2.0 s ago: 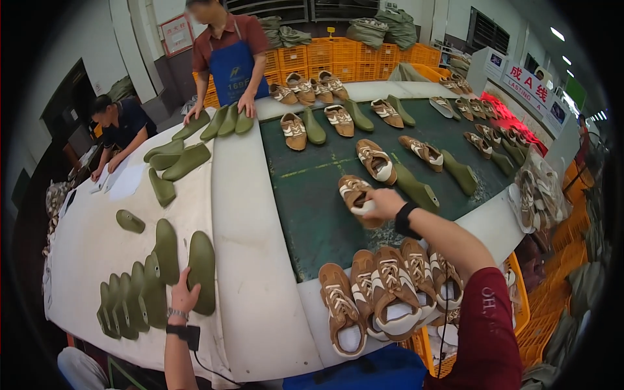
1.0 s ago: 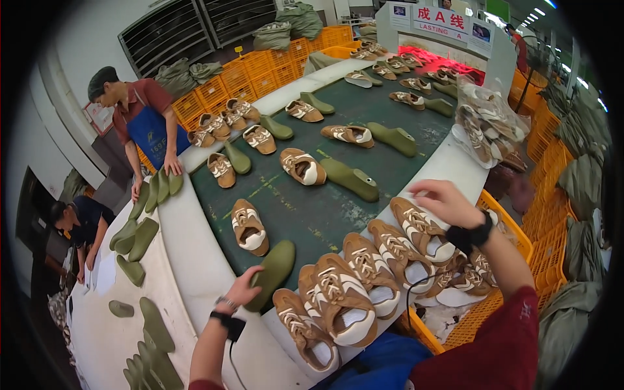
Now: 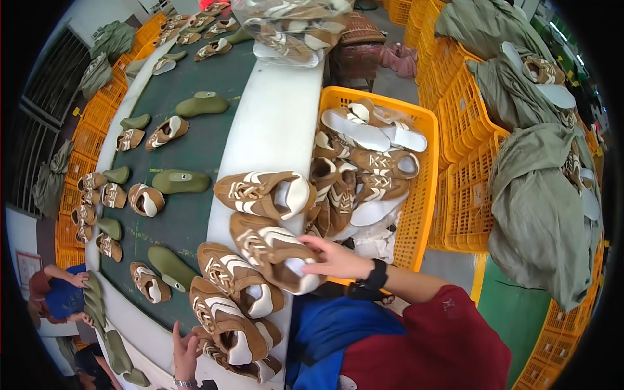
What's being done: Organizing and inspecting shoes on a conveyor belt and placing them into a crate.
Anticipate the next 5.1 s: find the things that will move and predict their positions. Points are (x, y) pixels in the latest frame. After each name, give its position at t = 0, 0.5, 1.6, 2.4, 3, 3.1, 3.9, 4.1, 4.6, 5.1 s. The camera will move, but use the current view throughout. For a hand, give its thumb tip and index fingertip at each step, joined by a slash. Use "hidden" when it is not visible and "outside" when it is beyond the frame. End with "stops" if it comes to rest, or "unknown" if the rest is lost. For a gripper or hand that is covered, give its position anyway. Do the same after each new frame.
brown and white sneaker: (275, 253) (244, 239) stops
brown and white sneaker: (341, 197) (344, 194) (244, 371) outside outside (186, 389) (205, 384) outside outside (221, 369)
left hand: (193, 338)/(175, 323) (214, 370)/(200, 358) (265, 376)/(246, 344) (203, 380)/(192, 381) outside outside (199, 389)/(179, 377) outside outside outside/(219, 388)
right hand: (303, 268)/(298, 238) (326, 208)/(331, 205) (211, 307)/(203, 285) (222, 365)/(194, 361) (210, 361)/(184, 368) (212, 360)/(186, 367) (217, 367)/(193, 361) (222, 371)/(200, 377) (232, 358)/(216, 356) (370, 173)/(366, 171)

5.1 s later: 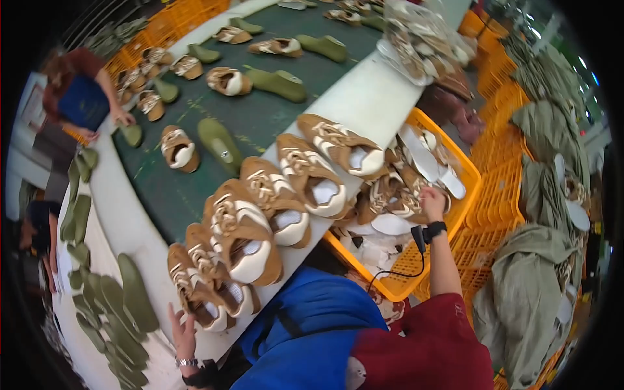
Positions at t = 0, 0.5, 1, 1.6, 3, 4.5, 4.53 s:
brown and white sneaker: (378, 198) (375, 207) (437, 219) (232, 232) (333, 158) stops
brown and white sneaker: hidden hidden hidden hidden (392, 214) (377, 194) (377, 194)
left hand: (189, 319)/(168, 306) (167, 330)/(152, 318) (279, 320)/(267, 289) (258, 290)/(230, 253) (256, 311)/(254, 288) (100, 252)/(104, 244) (98, 267)/(100, 258)
right hand: (418, 193)/(416, 189) (373, 210)/(379, 203) (440, 217)/(425, 210) (305, 297)/(277, 273) (392, 242)/(388, 232) (384, 224)/(384, 224) (376, 218)/(376, 221)

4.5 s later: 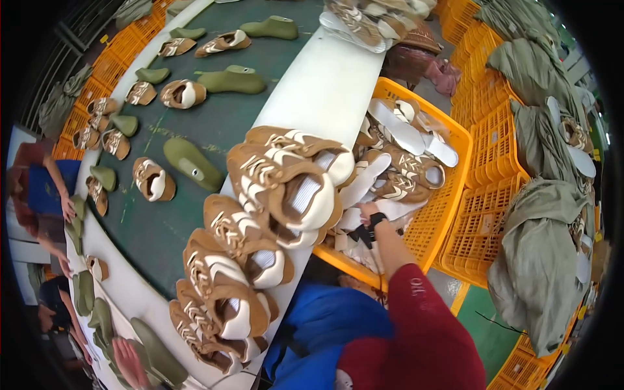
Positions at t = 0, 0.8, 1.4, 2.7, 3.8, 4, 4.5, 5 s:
brown and white sneaker: (363, 179) (427, 160) (246, 281) (231, 247) stops
brown and white sneaker: hidden hidden hidden hidden (331, 309) (280, 328) (215, 332) (201, 344)
left hand: (116, 340)/(115, 330) (256, 388)/(252, 366) (259, 352)/(197, 312) (217, 367)/(203, 352) (272, 388)/(264, 329) outside/(207, 374) (182, 389)/(193, 361) (187, 384)/(190, 368)
right hand: (367, 206)/(368, 207) (409, 192)/(413, 182) (266, 258)/(246, 252) (377, 227)/(376, 226) (445, 257)/(441, 261) (341, 244)/(347, 254) (206, 299)/(208, 286) (183, 315)/(192, 328)

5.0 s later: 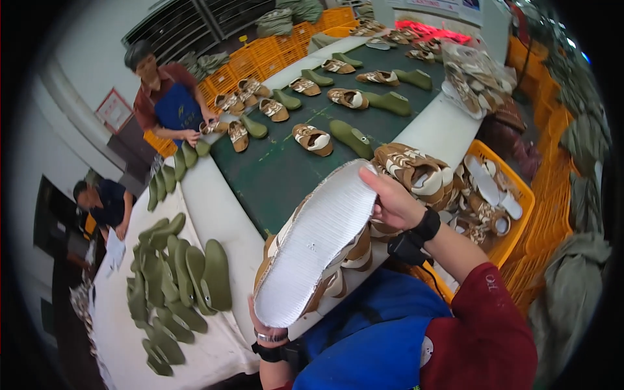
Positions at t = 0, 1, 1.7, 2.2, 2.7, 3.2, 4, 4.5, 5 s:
brown and white sneaker: (314, 244) (289, 275) (287, 268) stops
brown and white sneaker: hidden (418, 240) (470, 209) (328, 244) (369, 139) (414, 140) (399, 119) (297, 139) (287, 155)
green shoe last: (216, 275) (216, 275) (216, 275) (216, 275) (216, 268) (239, 229) (315, 159) (325, 152) (325, 152)
left hand: (253, 289)/(270, 275) (286, 292)/(287, 284) (319, 293)/(317, 278) (245, 257)/(248, 242) (223, 292)/(206, 282) (240, 237)/(231, 224) (318, 163)/(311, 156) (279, 254)/(272, 228) (278, 271)/(266, 243)
right hand: (365, 173)/(356, 191) (415, 237)/(414, 245) (498, 239)/(482, 216) (389, 250)/(355, 240) (383, 180)/(376, 162) (428, 170)/(425, 155) (405, 136)/(402, 126) (316, 153)/(311, 144) (292, 176)/(290, 166)

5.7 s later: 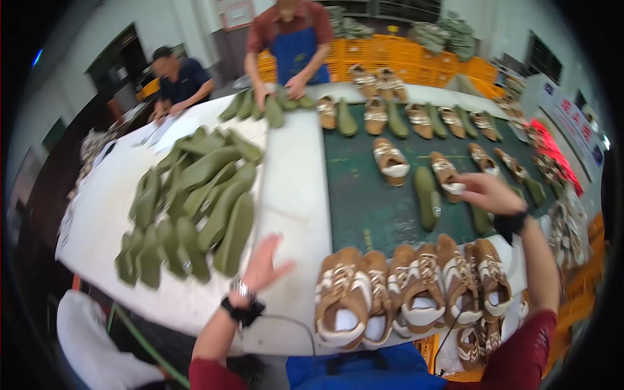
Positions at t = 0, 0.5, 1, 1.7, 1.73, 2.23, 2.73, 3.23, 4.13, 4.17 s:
green shoe last: (235, 234) (237, 224) (270, 225) (383, 202) (383, 199) (396, 208) stops
brown and white sneaker: hidden hidden hidden hidden hidden (465, 350) (465, 341) (517, 304) (352, 186) (349, 182)
left hand: (285, 266)/(274, 239) (243, 257)/(221, 234) (264, 263)/(257, 232) (375, 232)/(373, 216) (375, 232)/(372, 215) (325, 219)/(316, 194) (338, 271)/(327, 255) (369, 373)/(376, 351) (340, 345)/(335, 320) (340, 348)/(335, 320)
right hand: (462, 197)/(456, 184) (539, 295)/(540, 285) (529, 307)/(527, 304) (495, 356)/(492, 361) (490, 356)/(485, 362) (461, 343)/(464, 338) (463, 337)/(456, 340) (507, 369)/(508, 333) (350, 197)/(355, 184) (350, 197)/(353, 183)

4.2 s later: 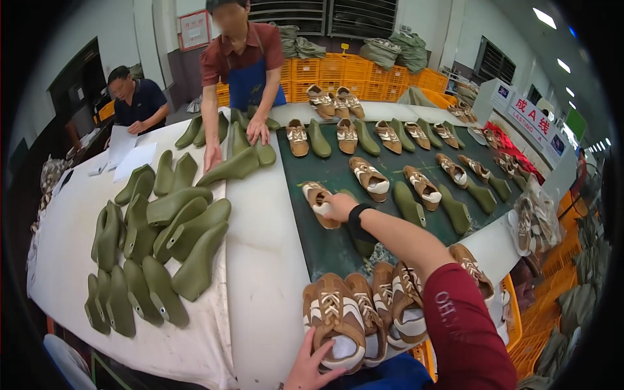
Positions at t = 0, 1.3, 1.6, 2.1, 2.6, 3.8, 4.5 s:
brown and white sneaker: (321, 204) (338, 199) stops
brown and white sneaker: hidden (486, 302) (495, 323) (473, 347) (476, 337) (341, 317) (377, 322)
left hand: (343, 367)/(332, 342) (392, 370)/(375, 340) (448, 370)/(456, 338) (462, 362)/(461, 351) (459, 353)/(459, 341) (313, 326)/(308, 307) (424, 383)/(420, 364)
right hand: (325, 219)/(326, 204) (483, 316)/(483, 316) (497, 338)/(502, 327) (491, 344)/(498, 336) (483, 348)/(493, 333) (385, 322)/(381, 309) (468, 348)/(467, 348)

